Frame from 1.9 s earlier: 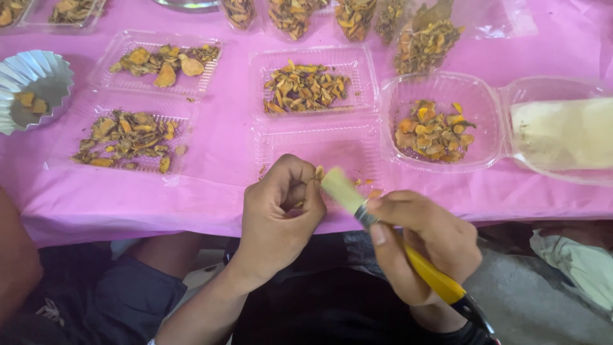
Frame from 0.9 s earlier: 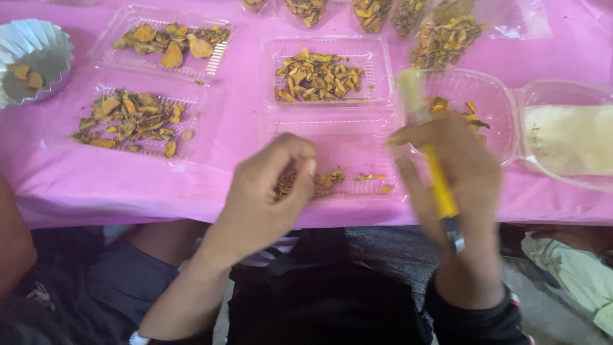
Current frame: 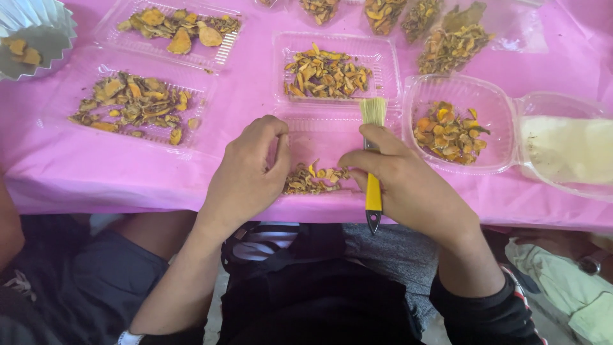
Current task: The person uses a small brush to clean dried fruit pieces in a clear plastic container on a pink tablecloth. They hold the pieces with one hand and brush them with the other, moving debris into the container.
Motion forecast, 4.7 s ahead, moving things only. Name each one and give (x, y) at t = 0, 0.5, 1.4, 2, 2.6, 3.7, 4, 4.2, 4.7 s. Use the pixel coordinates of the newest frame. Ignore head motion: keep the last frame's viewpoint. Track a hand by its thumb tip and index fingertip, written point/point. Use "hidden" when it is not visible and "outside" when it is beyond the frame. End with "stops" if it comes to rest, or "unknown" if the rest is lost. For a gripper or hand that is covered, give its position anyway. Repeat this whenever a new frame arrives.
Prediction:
yellow-handled paintbrush: (374, 168) (406, 166) (435, 210) (418, 235) (413, 223) (397, 186) (402, 192) (440, 234) (413, 244)
small brownish dried fruit piece: (343, 172) (357, 154) (338, 152) (337, 156) (331, 157) (357, 178) (350, 179) (337, 163) (334, 162)
left hand: (285, 142)/(285, 148) (309, 159)/(316, 163) (333, 169)/(325, 177) (332, 167)/(333, 176) (326, 168)/(330, 180) (353, 189)/(360, 189) (342, 188)/(347, 192) (333, 169)/(327, 177) (330, 170)/(328, 178)
right hand: (350, 176)/(341, 172) (363, 156)/(363, 154) (440, 189)/(410, 162) (412, 206)/(385, 193) (406, 189)/(386, 184) (359, 179)/(353, 177) (372, 170)/(354, 160) (431, 216)/(399, 213) (395, 216)/(391, 200)

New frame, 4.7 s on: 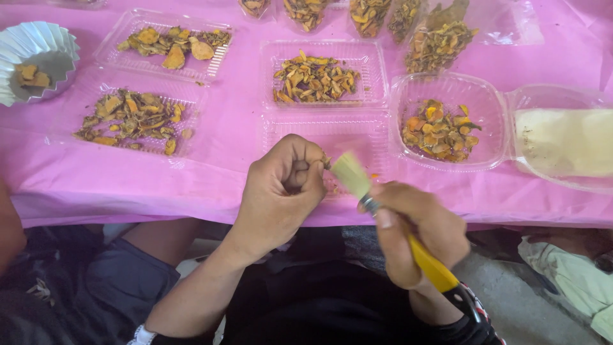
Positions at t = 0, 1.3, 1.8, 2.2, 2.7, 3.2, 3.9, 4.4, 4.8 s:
yellow-handled paintbrush: (404, 238) (359, 169) (343, 170) (384, 173) (384, 176) (403, 222) (373, 189) (376, 197) (369, 205)
small orange dried fruit slice: hidden (313, 172) (310, 177) (334, 169) (334, 167) (324, 166) (322, 171) (336, 178) (332, 178)
left hand: (323, 169)/(320, 176) (271, 147)/(280, 143) (273, 153)/(277, 156) (324, 172)/(323, 181) (330, 174)/(328, 184) (322, 178)/(305, 186) (323, 177)/(312, 192) (331, 185)/(328, 191) (326, 191)/(312, 195)
right hand: (386, 211)/(382, 195) (352, 177)/(318, 157) (313, 184)/(312, 173) (343, 173)/(343, 161) (341, 173)/(343, 162) (398, 201)/(370, 208) (345, 178)/(338, 166) (344, 180)/(345, 173) (346, 183)/(346, 165)

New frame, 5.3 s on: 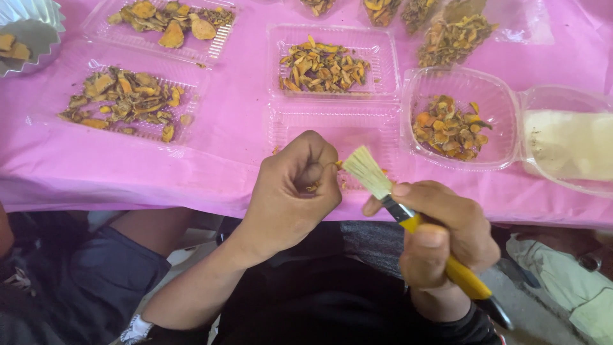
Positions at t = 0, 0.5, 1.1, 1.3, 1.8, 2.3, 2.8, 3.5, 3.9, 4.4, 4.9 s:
yellow-handled paintbrush: (423, 233) (390, 205) (513, 138) (467, 154) (355, 154) (394, 171) (387, 227) (382, 199) (393, 194) (427, 224) (413, 233)
small orange dried fruit slice: (339, 164) (348, 186) hidden hidden hidden hidden hidden hidden hidden hidden hidden
thin tan dried fruit flake: hidden hidden (320, 168) (320, 168) (320, 168) (340, 164) (337, 166) (334, 169) (345, 181) (338, 170) (336, 171)
left hand: (337, 172)/(326, 183) (342, 193)/(334, 201) (265, 128)/(272, 129) (276, 139)/(280, 141) (281, 142)/(282, 149) (331, 168)/(330, 178) (327, 173)/(314, 178) (334, 170)/(328, 183) (340, 183)/(336, 191) (329, 186)/(323, 186) (324, 181)/(318, 191)
right hand: (429, 231)/(408, 192) (357, 190)/(358, 184) (483, 108)/(486, 121) (459, 122)/(429, 129) (329, 158)/(327, 160) (346, 158)/(351, 156) (406, 238)/(380, 201) (350, 177)/(349, 174) (350, 184)/(354, 179) (434, 211)/(431, 169) (388, 203)/(373, 194)

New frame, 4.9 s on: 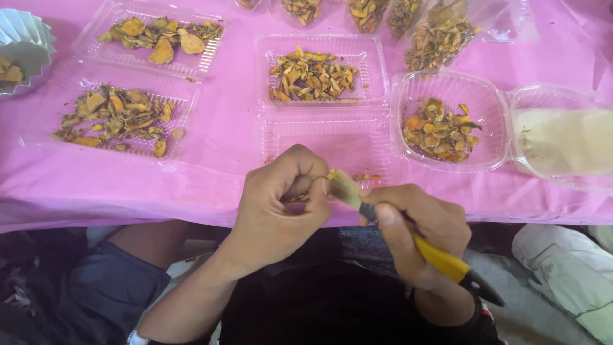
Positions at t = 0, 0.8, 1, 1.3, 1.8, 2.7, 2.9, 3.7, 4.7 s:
yellow-handled paintbrush: (410, 235) (391, 229) (506, 158) (455, 159) (347, 175) (402, 206) (415, 248) (405, 249) (408, 235)
thin tan dried fruit flake: (330, 176) (348, 209) hidden hidden hidden hidden hidden hidden hidden
small yellow dried fruit chip: hidden hidden (313, 176) (313, 176) (308, 179) (321, 181) (324, 182) (323, 184) (328, 194)
left hand: (319, 187)/(313, 197) (338, 213)/(340, 216) (264, 146)/(272, 145) (260, 150)/(269, 141) (266, 154)/(259, 169) (318, 196)/(307, 204) (321, 194)/(306, 203) (320, 193)/(306, 206) (325, 203)/(315, 214)
right hand: (384, 205)/(369, 197) (353, 209)/(361, 201) (474, 122)/(478, 131) (397, 122)/(404, 125) (318, 185)/(311, 178) (384, 187)/(365, 171) (416, 220)/(400, 198) (385, 233)/(376, 218) (380, 208)/(387, 195)

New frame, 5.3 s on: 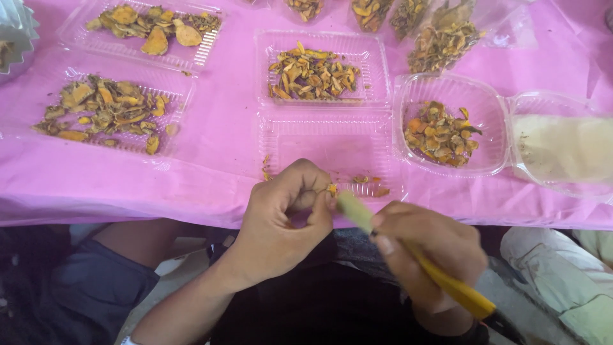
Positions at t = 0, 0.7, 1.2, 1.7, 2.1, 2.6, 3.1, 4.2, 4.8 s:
yellow-handled paintbrush: (420, 259) (400, 240) (501, 146) (337, 176) (346, 170) (398, 182) (392, 191) (410, 219) (395, 205)
small yellow dried fruit chip: (331, 190) (353, 213) hidden hidden hidden hidden hidden hidden hidden
bright yellow dried fruit sliver: (296, 177) (296, 177) (296, 177) (296, 177) (301, 171) (350, 159) (347, 166) hidden hidden
small yellow-brown dried fruit piece: hidden hidden hidden hidden hidden hidden (336, 153) (334, 151) (351, 174)
left hand: (331, 197)/(324, 206) (343, 220)/(347, 221) (254, 146)/(264, 132) (266, 144)/(269, 143) (262, 146)/(264, 144) (329, 162)/(331, 185) (333, 149)/(332, 167) (331, 153)/(325, 170) (344, 175)/(342, 189)
right hand: (381, 238)/(378, 227) (360, 216)/(367, 209) (473, 106)/(453, 100) (303, 182)/(292, 169) (306, 177)/(310, 165) (353, 157)/(361, 151) (353, 158)/(359, 154) (386, 191)/(382, 179) (359, 183)/(357, 170)

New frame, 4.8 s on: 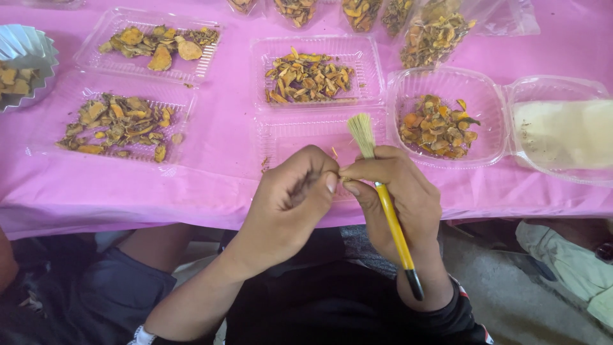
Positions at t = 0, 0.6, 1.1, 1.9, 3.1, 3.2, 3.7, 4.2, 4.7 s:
yellow-handled paintbrush: (388, 205) (390, 212) (403, 235) (381, 212) (312, 183) (324, 170) (342, 178) (330, 191) (370, 174)
small yellow-brown dried fruit piece: (342, 176) (339, 181) (325, 174) (339, 193) hidden hidden hidden hidden hidden
left hand: (335, 177)/(334, 191) (331, 190)/(322, 204) (319, 189)/(302, 201) (330, 209)/(327, 215) (262, 150)/(264, 152) (263, 152)/(266, 152) (259, 155)/(264, 154) (260, 156)/(264, 156) (279, 166)/(283, 164)
right hand: (351, 184)/(349, 172) (352, 187)/(351, 177) (375, 208)/(381, 192) (347, 199)/(345, 186) (277, 191)/(278, 187) (287, 181)/(286, 172) (307, 182)/(294, 168) (299, 198)/(290, 193) (323, 167)/(321, 157)

